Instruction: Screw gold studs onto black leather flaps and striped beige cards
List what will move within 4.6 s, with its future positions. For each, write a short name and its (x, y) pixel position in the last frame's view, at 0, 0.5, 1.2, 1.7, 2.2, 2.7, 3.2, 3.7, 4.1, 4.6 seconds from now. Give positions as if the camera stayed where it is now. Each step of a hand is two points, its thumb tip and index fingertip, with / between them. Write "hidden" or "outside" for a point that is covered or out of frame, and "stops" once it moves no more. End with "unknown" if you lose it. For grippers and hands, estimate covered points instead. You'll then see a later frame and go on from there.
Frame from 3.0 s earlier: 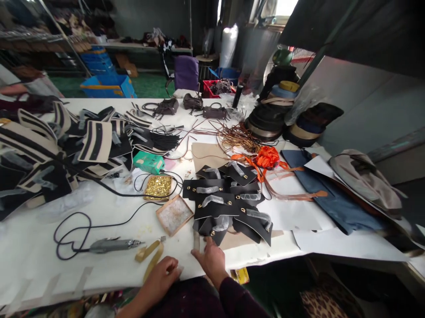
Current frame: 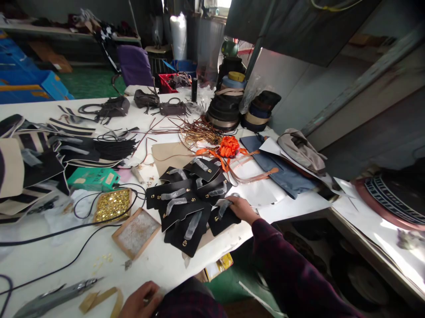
black flap with striped beige back: (223, 215) (246, 210) stops
black flap with striped beige back: (214, 189) (218, 185) (229, 204) stops
black flap with striped beige back: (189, 231) (189, 231) (188, 241) (200, 235) stops
tape strip with yellowish backing: (108, 298) (112, 295) (107, 302) (103, 307) (105, 305) (98, 307) (94, 307) outside (116, 312) (130, 301)
left hand: (162, 292)/(155, 304) (164, 297)/(157, 309) (160, 295)/(154, 309) (151, 308)/outside (154, 310)/outside (148, 296)/(140, 314) (153, 281)/(153, 286) (167, 277)/(167, 281) (182, 289)/(186, 290) (192, 283)/(194, 289)
right hand: (232, 206)/(224, 202) (231, 188)/(230, 184) (197, 234)/(187, 228) (203, 220)/(203, 218) (189, 210)/(185, 206) (182, 195)/(180, 192) (187, 207)/(185, 202) (173, 274)/(171, 276) (187, 290)/(189, 288) (220, 250)/(216, 253)

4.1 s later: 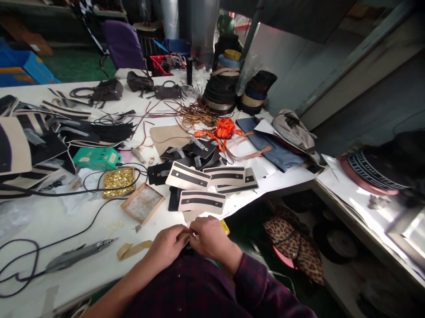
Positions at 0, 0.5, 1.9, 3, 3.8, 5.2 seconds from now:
tape strip with yellowish backing: (136, 248) (146, 243) (139, 241) (139, 241) (137, 239) (135, 245)
left hand: (187, 235)/(190, 236) (196, 231)/(197, 237) (186, 208)/(186, 212) (185, 207)/(185, 211) (185, 217)/(186, 220) (186, 206)/(187, 210)
right hand: (192, 235)/(193, 234) (218, 210)/(215, 213) (218, 196)/(217, 197) (218, 193)/(221, 194) (190, 217)/(189, 218) (191, 199)/(190, 201)

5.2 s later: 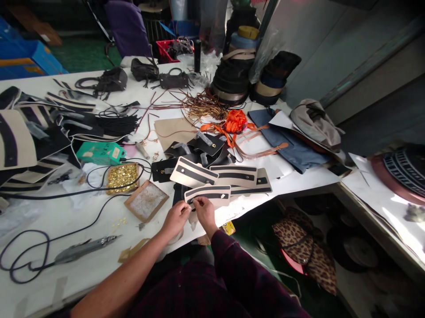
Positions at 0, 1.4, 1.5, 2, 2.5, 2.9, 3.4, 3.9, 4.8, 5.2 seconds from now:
tape strip with yellowish backing: (134, 250) (129, 254) (131, 253) (148, 246) (150, 237) (153, 232) (158, 231) (155, 239) (147, 237) (147, 234)
left hand: (189, 209)/(190, 213) (184, 221)/(186, 226) (185, 218)/(186, 223) (182, 202)/(184, 205) (183, 197)/(185, 201) (182, 196)/(183, 200) (180, 198)/(182, 202) (179, 202)/(181, 201) (175, 180)/(177, 181) (176, 177)/(178, 179)
right hand: (195, 200)/(194, 203) (193, 220)/(193, 221) (198, 207)/(198, 210) (209, 180)/(210, 182) (208, 182)/(209, 183) (207, 182)/(211, 183) (205, 175)/(206, 178) (184, 200)/(183, 203) (185, 167)/(186, 172) (184, 167)/(183, 170)

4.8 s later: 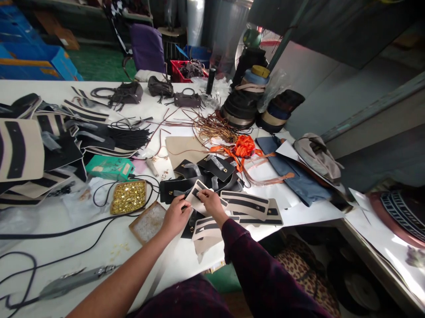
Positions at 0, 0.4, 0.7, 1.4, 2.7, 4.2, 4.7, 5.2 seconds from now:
tape strip with yellowish backing: (158, 276) (158, 272) (159, 268) (158, 268) (163, 297) (155, 276) stops
left hand: (189, 207)/(191, 208) (189, 204)/(191, 205) (188, 203)/(190, 205) (188, 202)/(189, 204) (199, 239)/(201, 235) (207, 248)/(207, 253) stops
right hand: (199, 194)/(199, 198) (197, 192)/(196, 196) (197, 192)/(195, 194) (194, 192)/(194, 191) (204, 238)/(202, 234) (261, 209)/(258, 210) (261, 210)/(259, 211) (263, 210)/(271, 206)

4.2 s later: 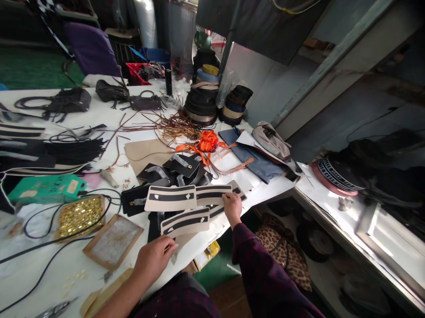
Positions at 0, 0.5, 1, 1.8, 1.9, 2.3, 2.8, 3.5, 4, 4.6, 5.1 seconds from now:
black flap with striped beige back: (214, 195) (214, 195) (214, 195) (214, 195) (214, 195) (214, 195) (214, 195) (215, 197) (215, 196) (210, 196) (208, 201)
black flap with striped beige back: (186, 223) (186, 223) (186, 223) (186, 223) (186, 223) (186, 223) (186, 223) (186, 223) (186, 223) (210, 218) (210, 225)
black flap with striped beige back: (171, 198) (171, 198) (171, 198) (171, 198) (171, 198) (171, 198) (171, 198) (171, 198) (173, 199) (209, 197) (206, 205)
tape strip with yellowish backing: (108, 293) (104, 290) (104, 293) (101, 306) (102, 305) (102, 302) (107, 290) hidden hidden (130, 265) (130, 280)
left hand: (172, 246)/(172, 251) (171, 243)/(172, 248) (171, 245)/(172, 250) (176, 243)/(178, 239) (177, 244)/(179, 237) (174, 240)/(179, 246) (174, 240)/(176, 244) (168, 240)/(170, 245) (166, 236)/(167, 239) (171, 247)/(170, 251) (174, 262)/(171, 267)
right hand: (225, 195)/(223, 197) (225, 196)/(225, 198) (227, 195)/(234, 190) (184, 244)/(182, 244) (185, 244)/(184, 245) (186, 238)/(185, 241) (203, 198)/(203, 202) (200, 196)/(199, 199) (198, 195)/(199, 203) (232, 197)/(230, 199) (233, 205)/(230, 209)

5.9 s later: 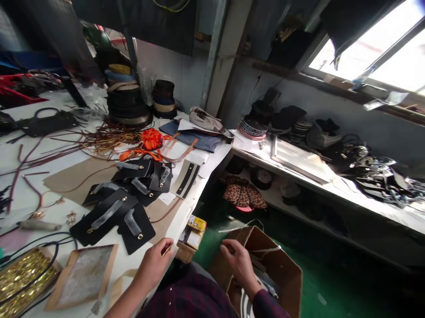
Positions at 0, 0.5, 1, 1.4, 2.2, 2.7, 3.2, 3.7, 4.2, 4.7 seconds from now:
black flap with striped beige back: (186, 179) (186, 179) (186, 179) (186, 179) (186, 179) (183, 176) (182, 185) (155, 213) (144, 214) (141, 211)
tape strip with yellowish backing: (122, 283) (104, 305) (111, 299) (113, 293) (106, 300) (106, 300) stops
left hand: (172, 249)/(174, 245) (167, 240)/(169, 241) (168, 225)/(171, 231) (165, 220)/(166, 225) (158, 224)/(160, 229) (160, 225)/(162, 229) (171, 222)/(173, 225) (167, 230)/(169, 232) (157, 225)/(161, 225) (152, 226)/(157, 226)
right hand: (223, 246)/(222, 245) (172, 235)/(168, 238) (175, 222)/(176, 223) (189, 169)/(188, 171) (190, 167)/(191, 168) (190, 166)/(190, 167) (195, 178)/(197, 182) (173, 194)/(174, 196) (162, 199)/(161, 203) (154, 195)/(153, 198)

